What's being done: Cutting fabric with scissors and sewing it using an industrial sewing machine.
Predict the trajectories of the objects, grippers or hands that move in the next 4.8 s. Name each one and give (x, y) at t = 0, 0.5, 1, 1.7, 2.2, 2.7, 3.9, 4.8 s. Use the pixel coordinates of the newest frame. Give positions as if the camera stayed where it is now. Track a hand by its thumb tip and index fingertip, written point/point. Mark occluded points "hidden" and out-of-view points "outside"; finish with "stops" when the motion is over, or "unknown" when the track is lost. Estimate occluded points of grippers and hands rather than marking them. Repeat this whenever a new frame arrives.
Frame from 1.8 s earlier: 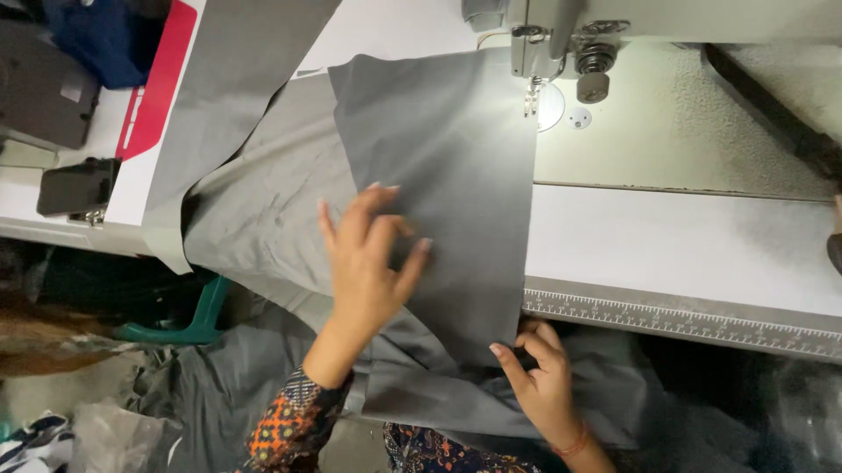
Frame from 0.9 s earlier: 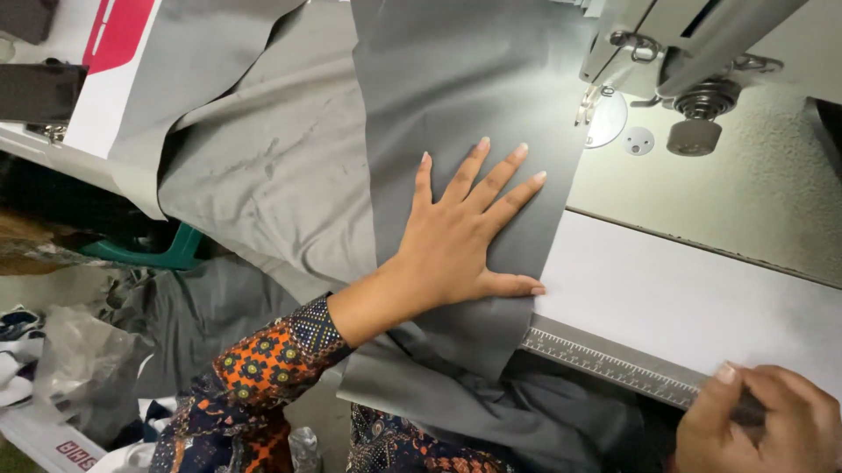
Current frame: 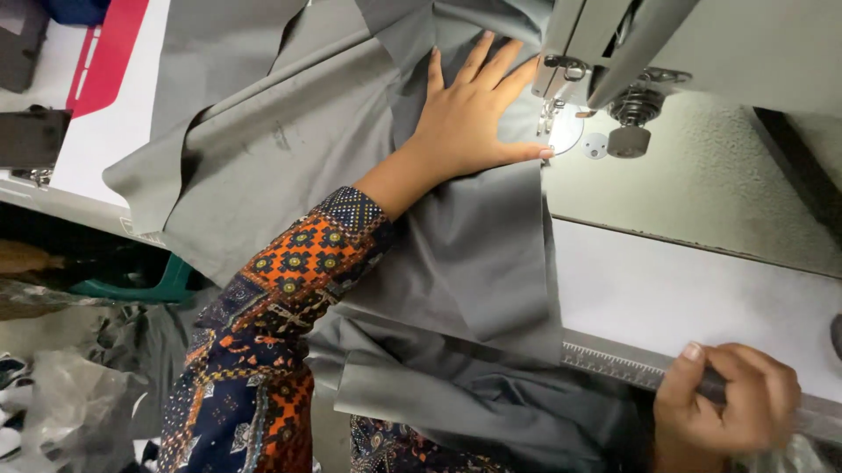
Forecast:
grey fabric garment: (388, 184) (399, 211) (382, 228) (379, 238) (381, 239) (381, 215) (402, 195) (401, 227)
left hand: (545, 163)/(533, 65) (428, 273)/(414, 199) (395, 249)/(384, 193) (435, 235)/(418, 234) (524, 319)/(509, 208) (514, 321)/(514, 206) (542, 163)/(540, 59) (346, 157)/(311, 94)
right hand: (694, 353)/(699, 365) (481, 443)/(467, 390) (455, 419)/(460, 392) (490, 378)/(495, 386) (489, 380)/(497, 388) (666, 395)/(673, 393) (675, 341)/(677, 351) (595, 434)/(567, 421)

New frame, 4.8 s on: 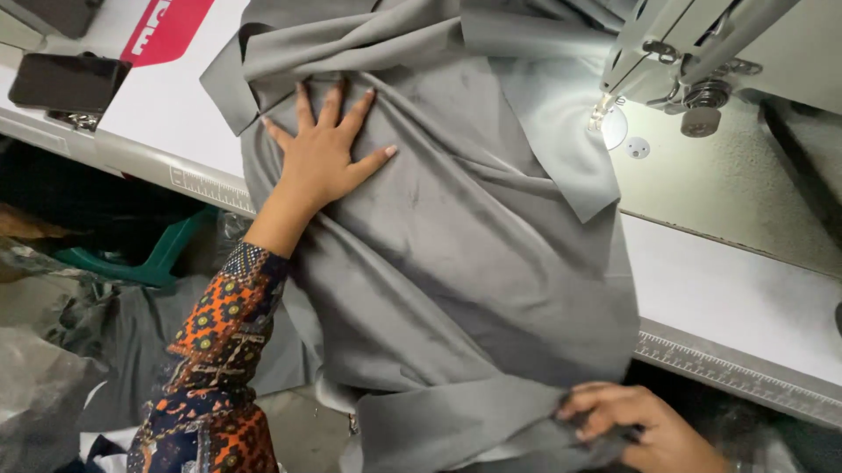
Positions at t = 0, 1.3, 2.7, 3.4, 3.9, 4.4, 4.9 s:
grey fabric garment: (434, 223) (408, 187) (408, 182) (415, 183) (411, 172) (416, 173) (409, 181)
left hand: (391, 153)/(367, 93) (539, 227)/(550, 146) (551, 240)/(563, 151) (557, 198)/(570, 114) (567, 160)/(578, 75) (549, 153)/(560, 85) (319, 162)/(289, 111)
right hand: (600, 447)/(573, 432) (627, 321)/(633, 304) (557, 342)/(570, 314) (631, 341)/(644, 337) (635, 332)/(645, 326) (524, 385)/(524, 377) (361, 358)/(350, 337)

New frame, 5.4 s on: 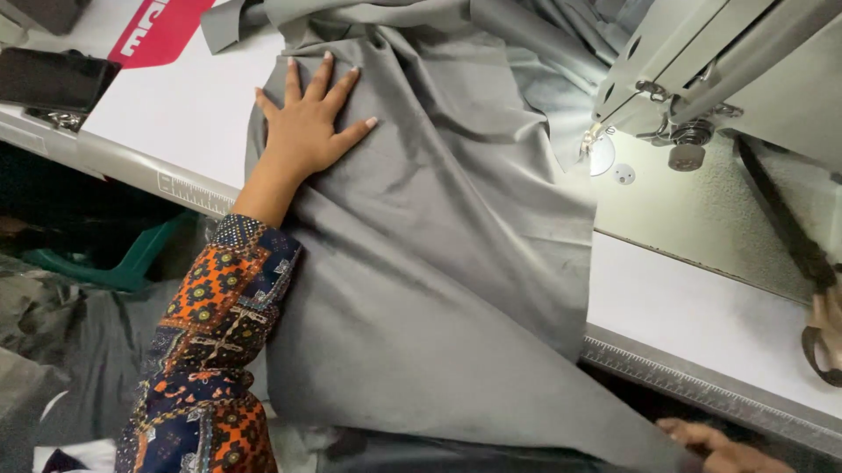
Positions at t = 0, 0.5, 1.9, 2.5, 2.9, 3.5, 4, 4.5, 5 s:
grey fabric garment: (434, 223) (417, 215) (376, 182) (385, 175) (381, 180) (380, 183) (380, 185) (381, 185) (377, 176)
left hand: (371, 126)/(351, 71) (351, 175)/(335, 120) (500, 123)/(557, 113) (525, 161)/(530, 161) (541, 178)/(541, 172) (537, 189)/(541, 188) (534, 186)/(531, 182) (534, 183)/(525, 183) (532, 174)/(526, 177)
right hand: (728, 468)/(706, 470) (475, 462)/(463, 418) (609, 200)/(611, 178) (589, 199)/(592, 169) (583, 201)/(580, 168) (584, 204)/(560, 171) (579, 206)/(568, 174) (581, 211)/(564, 193) (583, 206)/(565, 192)

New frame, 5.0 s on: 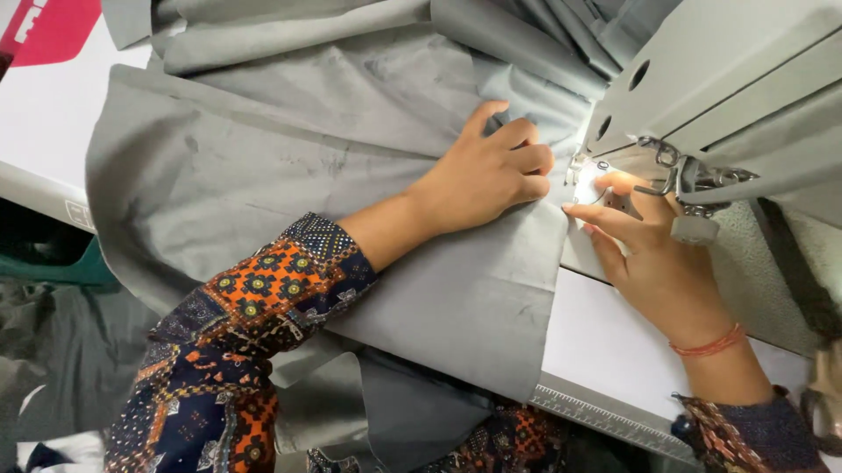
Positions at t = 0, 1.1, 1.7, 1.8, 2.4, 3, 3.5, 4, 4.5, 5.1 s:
grey fabric garment: (355, 191) (362, 190) (368, 202) (374, 211) (386, 210) (368, 212) (357, 209) (382, 217) (384, 219) (379, 226)
left hand: (532, 191)/(526, 194) (531, 179)/(525, 185) (518, 152)/(553, 113) (492, 110)/(514, 59) (463, 80)/(466, 79) (468, 98)/(482, 94) (495, 203)/(514, 186) (544, 298)/(538, 284) (504, 283)/(542, 258) (530, 274)/(561, 241)
right hand: (588, 230)/(570, 214) (576, 227)/(573, 206) (577, 234)/(576, 209) (584, 239)/(582, 215) (571, 243)/(569, 218) (567, 238)/(562, 210) (576, 243)/(569, 215) (588, 231)/(608, 193) (530, 365)/(529, 339) (519, 391)/(523, 378)

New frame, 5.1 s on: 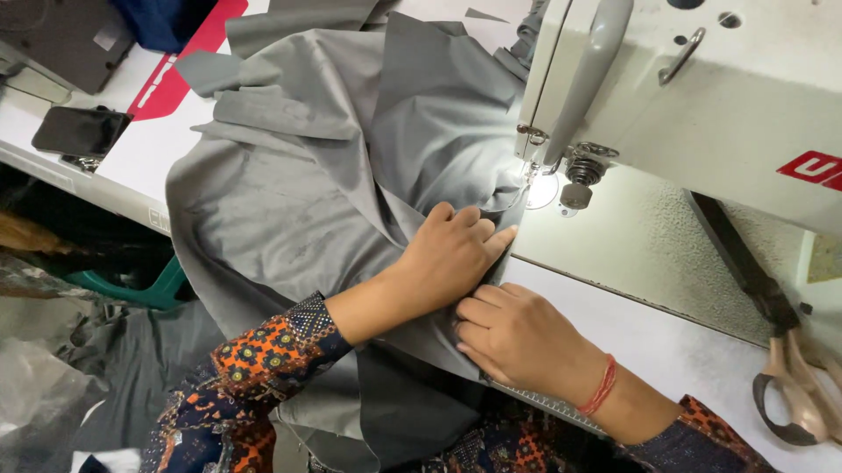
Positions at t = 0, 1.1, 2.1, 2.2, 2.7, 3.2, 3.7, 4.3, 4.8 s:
grey fabric garment: (349, 210) (358, 205) (349, 210) (344, 218) (346, 231) (380, 215) (386, 203) (335, 238) (350, 254)
left hand: (484, 257)/(511, 228) (480, 258)/(499, 240) (475, 252)/(500, 234) (475, 252)/(500, 233) (341, 248)/(328, 195) (315, 166)/(312, 132) (404, 94)/(395, 62) (253, 358)/(206, 365) (389, 323)/(391, 268)
right hand: (463, 350)/(466, 338) (468, 347)/(470, 329) (470, 335)/(465, 321) (470, 334)/(465, 321) (469, 339)/(473, 321) (369, 467)/(359, 417) (389, 461)/(383, 426) (464, 424)/(457, 395) (425, 402)/(421, 372)

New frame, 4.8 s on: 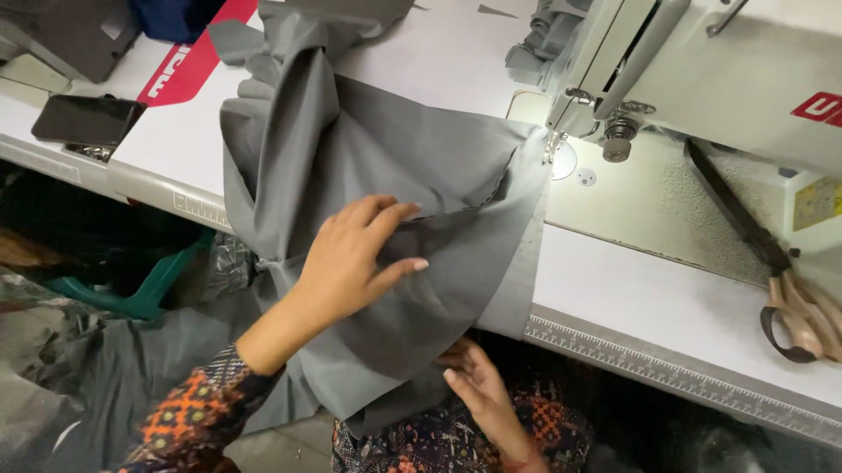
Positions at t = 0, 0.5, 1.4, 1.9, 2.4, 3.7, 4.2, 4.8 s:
grey fabric garment: (375, 223) (384, 211) (396, 226) (389, 228) (386, 220) (422, 201) (440, 214) (439, 235)
left hand: (422, 279)/(421, 228) (390, 204)/(379, 202) (401, 264)/(385, 265) (526, 290)/(524, 229) (524, 289)/(521, 210) (404, 280)/(400, 220) (340, 238)/(332, 202) (317, 256)/(308, 253)
right hand: (450, 367)/(443, 341) (407, 345)/(412, 346) (464, 408)/(465, 402) (465, 395)/(468, 392) (628, 364)/(627, 369) (568, 395)/(572, 394) (447, 374)/(441, 349) (509, 430)/(522, 422)

